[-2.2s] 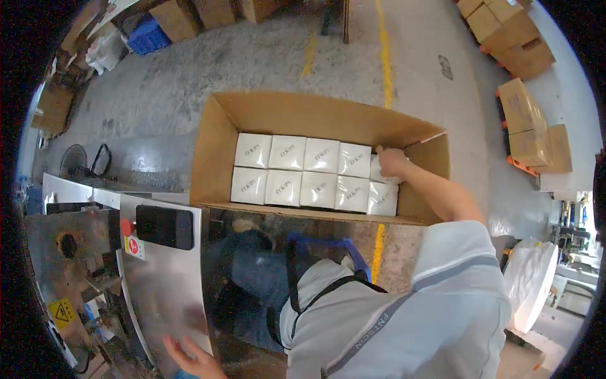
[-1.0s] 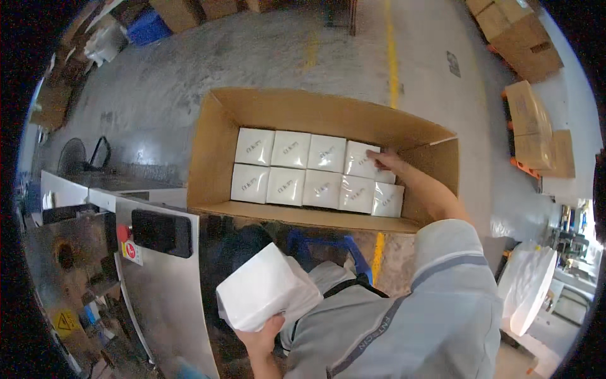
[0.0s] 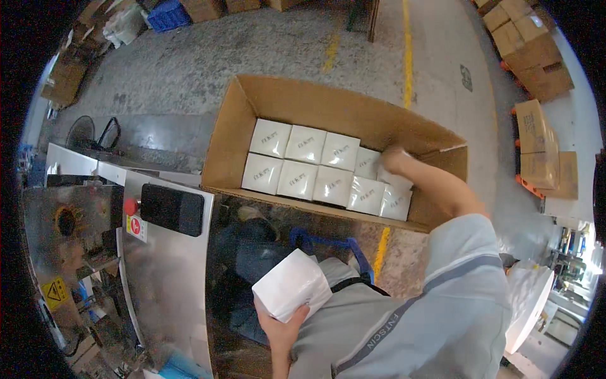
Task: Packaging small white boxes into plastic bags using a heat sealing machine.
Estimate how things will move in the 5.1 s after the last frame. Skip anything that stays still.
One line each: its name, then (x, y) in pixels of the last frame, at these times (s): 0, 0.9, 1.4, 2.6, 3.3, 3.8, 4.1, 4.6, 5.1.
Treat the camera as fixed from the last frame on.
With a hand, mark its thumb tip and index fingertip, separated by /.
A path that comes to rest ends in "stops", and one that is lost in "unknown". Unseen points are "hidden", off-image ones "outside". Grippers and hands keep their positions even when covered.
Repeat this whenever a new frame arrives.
small white box: (292, 286) (292, 286) (288, 286) (279, 287) (279, 286) (280, 285) (274, 288) (274, 287) (277, 284)
small white box: (393, 173) (372, 161) stops
small white box: (341, 152) (351, 166) (331, 152) stops
small white box: (297, 180) (297, 180) (297, 180) (297, 180) (294, 180) (301, 192) (285, 179) (301, 182) (297, 180)
left hand: (309, 307)/(268, 286) (312, 308)/(270, 287) (310, 308)/(268, 289) (302, 307)/(259, 291) (302, 306)/(260, 288) (302, 306)/(259, 289) (296, 308)/(255, 292) (297, 306)/(254, 290) (300, 304)/(257, 286)
right hand: (397, 171)/(388, 160) (364, 159)/(359, 153) (324, 158)/(326, 156) (304, 182)/(303, 172) (310, 186)/(309, 162) (302, 194)/(296, 189) (305, 187)/(291, 160) (311, 179)/(306, 170) (323, 179)/(328, 167)

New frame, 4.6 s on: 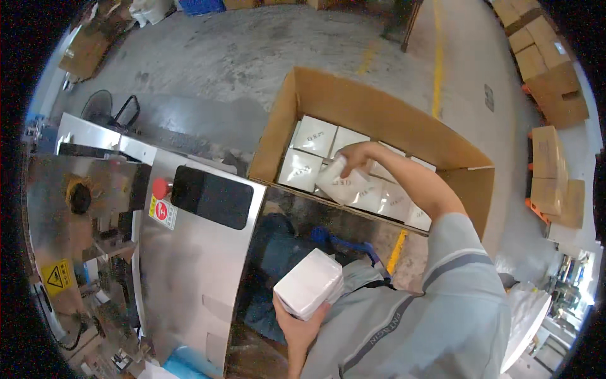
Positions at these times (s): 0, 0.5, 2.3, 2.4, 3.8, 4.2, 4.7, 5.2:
small white box: (309, 284) (312, 281) (316, 280) (315, 279) (317, 276) (321, 274) (322, 275) (317, 279)
small white box: (394, 203) (394, 203) (394, 203) (394, 203) (393, 200) (396, 198) (410, 206) (400, 202)
left hand: (330, 305)/(287, 285) (333, 304)/(290, 281) (332, 303)/(288, 280) (333, 303)/(288, 279) (337, 298)/(293, 275) (340, 297)/(298, 273) (340, 298)/(297, 273) (334, 302)/(291, 278)
right hand: (348, 180)/(343, 169) (360, 181)/(365, 170) (374, 190)/(364, 182) (372, 192)/(361, 183) (399, 206)/(402, 204) (401, 199)/(409, 198) (411, 206)/(402, 193) (403, 201)/(409, 190)

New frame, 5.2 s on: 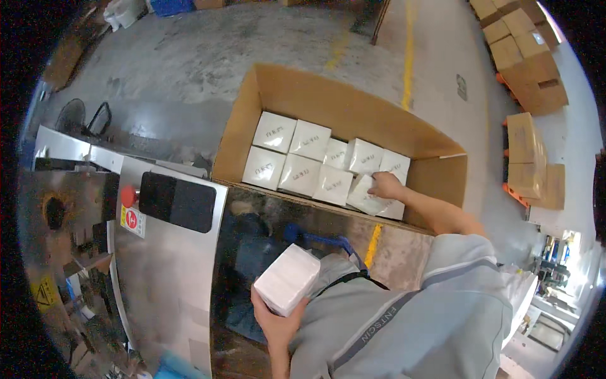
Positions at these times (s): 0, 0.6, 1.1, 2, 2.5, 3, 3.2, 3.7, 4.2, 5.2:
small white box: (288, 280) (291, 282) (290, 282) (303, 276) (302, 281) (306, 282) (306, 281) (305, 280) (304, 278) (295, 273)
small white box: (365, 157) (365, 158) (347, 151) stops
small white box: (393, 209) (393, 209) (393, 209) (393, 209) (393, 209) (392, 204) (394, 204) (402, 195) (397, 191) (393, 202)
left hand: (308, 301)/(262, 280) (311, 302)/(264, 282) (312, 302)/(265, 282) (321, 298)/(276, 275) (320, 302)/(274, 281) (323, 304)/(277, 281) (324, 303)/(278, 280) (324, 301)/(279, 277) (319, 301)/(274, 280) (310, 293)/(279, 274)
right hand: (371, 193)/(377, 182) (366, 170)/(379, 175) (386, 168)/(393, 164) (389, 171)/(393, 151) (396, 166)/(396, 166) (401, 213)/(399, 195) (403, 211)/(398, 190) (401, 189)/(395, 182) (387, 184)/(397, 167) (385, 190)/(380, 179)

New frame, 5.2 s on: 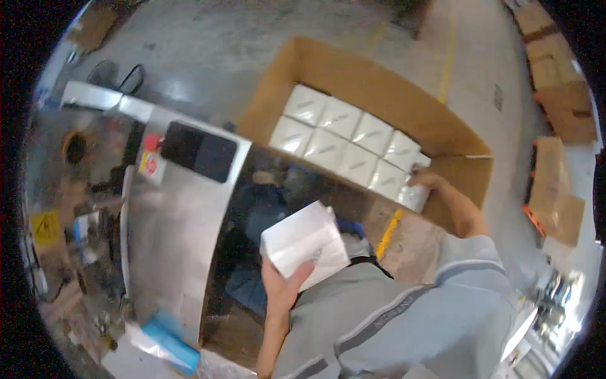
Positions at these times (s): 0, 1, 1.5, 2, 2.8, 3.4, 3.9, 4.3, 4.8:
small white box: (303, 243) (433, 161) (420, 165) hidden hidden hidden hidden hidden hidden
clear plastic bag: hidden hidden hidden hidden hidden (190, 332) (209, 338) (199, 309) (159, 281)
left hand: (314, 265)/(287, 242) (326, 252)/(308, 219) (248, 296)/(235, 279) (162, 331)/(161, 337) (150, 361)/(148, 358) (189, 340)/(185, 333) (189, 335)/(173, 333) (198, 320)/(194, 312) (146, 288)/(148, 284)
right hand: (407, 181)/(403, 170) (441, 160)/(440, 148) (430, 180)/(429, 175) (393, 140)/(389, 131) (240, 180)/(224, 164) (183, 325)/(184, 316) (198, 316)/(190, 313) (204, 301)/(199, 295) (147, 260)/(151, 253)

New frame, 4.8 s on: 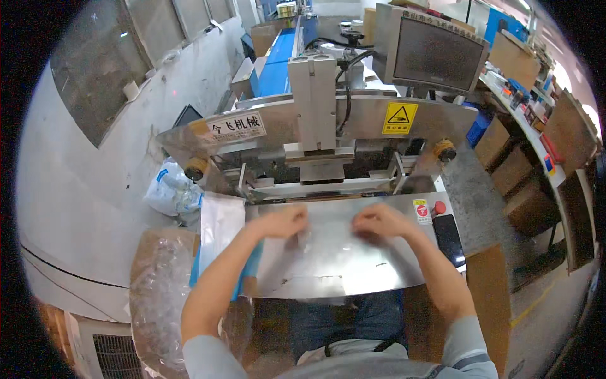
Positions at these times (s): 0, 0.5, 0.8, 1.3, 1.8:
clear plastic bag: (329, 239) (332, 209) (320, 203) (324, 211) (329, 201)
left hand: (310, 223)/(305, 222) (302, 184)/(303, 166) (342, 234)/(327, 212) (353, 265)/(334, 243) (351, 261)/(331, 239)
right hand: (359, 227)/(358, 227) (331, 179)/(331, 174) (335, 195)/(338, 174) (335, 191)/(335, 172) (336, 179)/(340, 162)

